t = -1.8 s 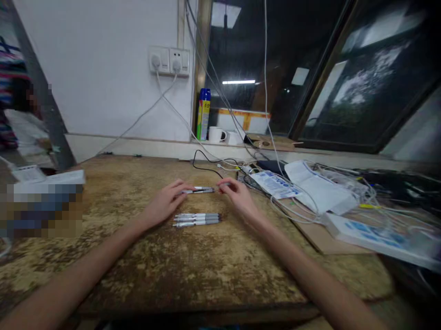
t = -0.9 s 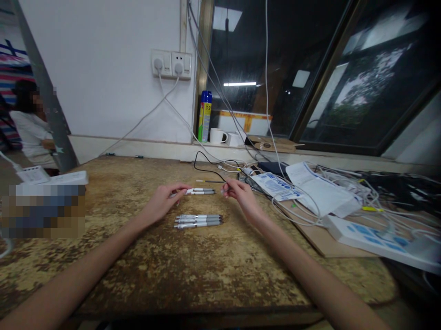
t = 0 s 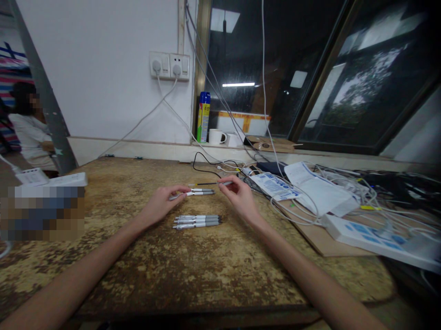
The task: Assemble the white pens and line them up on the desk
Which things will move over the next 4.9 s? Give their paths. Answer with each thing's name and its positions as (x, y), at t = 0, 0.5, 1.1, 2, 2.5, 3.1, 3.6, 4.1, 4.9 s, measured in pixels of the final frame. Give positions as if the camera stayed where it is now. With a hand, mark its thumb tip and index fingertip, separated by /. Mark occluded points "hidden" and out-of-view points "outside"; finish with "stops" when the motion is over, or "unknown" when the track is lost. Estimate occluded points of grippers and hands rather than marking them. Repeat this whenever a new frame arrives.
white pen: (180, 195) (181, 196) (181, 193) (182, 190) (188, 195) (186, 193) (187, 192) (192, 193) (196, 198)
grey pen grip section: (225, 183) (225, 184) (225, 184) (225, 193) (219, 190) (223, 187) (224, 184) (219, 187) hidden
left hand: (187, 195)/(192, 193) (186, 197)/(193, 193) (184, 195)/(190, 190) (185, 190)/(189, 189) (191, 199)/(196, 193) (190, 195)/(193, 191) (190, 195)/(194, 191) (192, 196)/(196, 192) (195, 201)/(199, 197)
right hand: (220, 184)/(219, 184) (220, 185)/(218, 184) (221, 184)/(218, 184) (223, 181)/(220, 193) (213, 192)/(211, 193) (220, 186)/(217, 185) (220, 185)/(218, 183) (215, 189)/(214, 186) (213, 191)/(206, 196)

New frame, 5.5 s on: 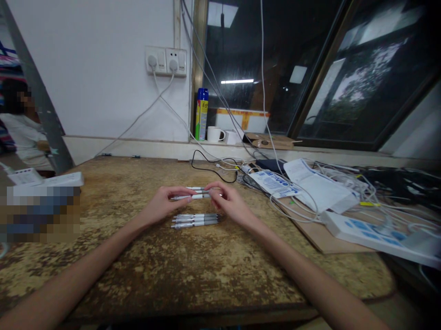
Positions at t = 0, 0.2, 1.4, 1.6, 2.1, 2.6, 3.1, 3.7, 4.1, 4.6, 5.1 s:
white pen: (194, 196) (193, 196) (194, 198) (193, 196) (186, 192) (207, 185) (236, 187) (237, 185) stops
left hand: (193, 200)/(197, 195) (193, 200)/(197, 195) (194, 201)/(196, 195) (196, 199)/(195, 191) (191, 191)/(193, 192) (194, 195)/(196, 195) (190, 193)/(189, 195) (190, 194)/(190, 197) (190, 195)/(190, 197) (188, 194)/(186, 198) (188, 197)/(188, 199)
right hand: (210, 192)/(205, 192) (210, 194)/(206, 192) (208, 192)/(208, 201) (210, 189)/(211, 199) (205, 196)/(206, 195) (218, 180)/(218, 183) (247, 164)/(245, 172) (253, 164)/(249, 173) (253, 163)/(248, 171) (253, 164)/(250, 170) (256, 163)/(251, 168)

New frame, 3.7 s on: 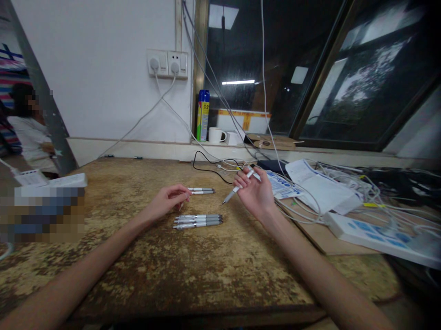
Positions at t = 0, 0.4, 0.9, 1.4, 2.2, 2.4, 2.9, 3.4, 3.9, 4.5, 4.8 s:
white pen: (238, 186) (239, 186) (239, 186) (241, 184) (240, 185) (240, 185) (240, 184) (205, 191) (200, 201) (198, 211) (197, 213)
left hand: (192, 195)/(191, 197) (191, 196)/(191, 198) (190, 194)/(187, 199) (190, 198)/(190, 200) (190, 197)/(188, 202) (190, 199)/(190, 201) (191, 198)/(189, 204) (193, 199)/(193, 199) (193, 200)/(194, 201) (185, 213)/(186, 213) (183, 211)/(184, 213)
right hand: (254, 164)/(250, 174) (254, 164)/(250, 172) (254, 165)/(251, 170) (257, 163)/(253, 169) (254, 166)/(251, 169) (254, 165)/(252, 169) (252, 163)/(247, 170) (212, 195)/(209, 191) (211, 196)/(209, 200) (214, 209)/(215, 213) (214, 210)/(214, 214)

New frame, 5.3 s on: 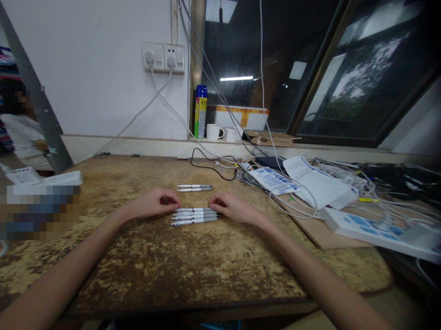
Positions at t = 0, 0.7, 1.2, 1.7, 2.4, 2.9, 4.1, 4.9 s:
left hand: (181, 207)/(181, 211) (179, 197)/(182, 190) (181, 198)/(184, 194) (183, 198)/(182, 198) (181, 189)/(182, 192) (192, 200)/(193, 200) stops
right hand: (211, 206)/(212, 210) (217, 193)/(215, 194) (217, 196)/(212, 189) (216, 197)/(211, 189) (210, 194)/(208, 195) (203, 198)/(205, 206) (202, 202)/(202, 199) (203, 198)/(203, 203)

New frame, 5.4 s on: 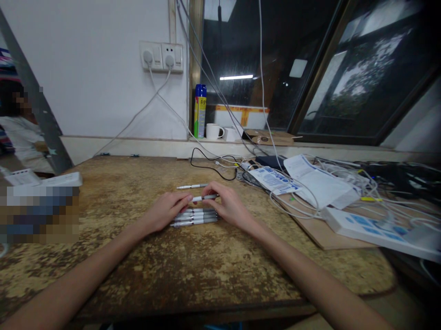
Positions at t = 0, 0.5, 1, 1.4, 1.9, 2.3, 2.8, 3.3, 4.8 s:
white pen: (196, 198) (195, 200) (195, 199) (193, 199) (184, 192) (182, 190) (182, 189) (176, 188) (176, 188)
grey pen grip section: hidden hidden hidden hidden (217, 185) (221, 183) (218, 191) (224, 181) (221, 192)
left hand: (193, 198)/(185, 212) (193, 198)/(182, 215) (193, 198)/(183, 214) (191, 195)/(182, 214) (188, 196)/(197, 190) (183, 193)/(194, 188) (184, 192)/(194, 182) (179, 189)/(184, 186) (179, 190)/(185, 188)
right hand: (205, 201)/(204, 199) (205, 201)/(204, 200) (203, 201)/(201, 199) (205, 198)/(202, 197) (212, 188)/(208, 188) (217, 183)/(214, 185) (215, 184)/(214, 194) (217, 183)/(218, 183) (219, 179)/(219, 191)

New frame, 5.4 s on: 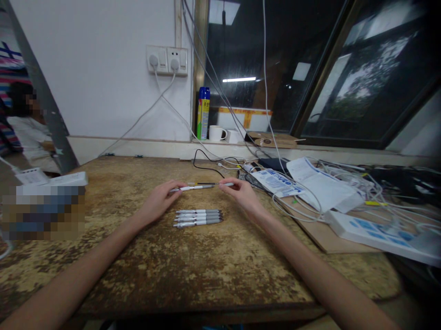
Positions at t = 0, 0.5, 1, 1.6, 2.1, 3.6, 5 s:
white pen: (180, 189) (180, 189) (181, 188) (184, 192) (186, 197) (187, 195) (193, 197)
pen ink refill: (203, 183) (207, 181) (207, 183) (204, 189) (202, 196) (204, 193) hidden
grey pen grip section: (228, 184) (227, 189) (227, 192) (223, 188) (216, 195) (217, 189) hidden
left hand: (183, 191)/(188, 189) (184, 191)/(189, 188) (186, 189)/(190, 187) (189, 194)/(194, 192) (192, 199)/(195, 196) (192, 196)/(196, 194) (195, 200)/(198, 196)
right hand: (219, 186)/(219, 185) (226, 178)/(222, 188) (224, 179)/(223, 193) (216, 189)/(215, 193) (211, 197)/(210, 200) (213, 192)/(210, 189) (209, 194)/(208, 195)

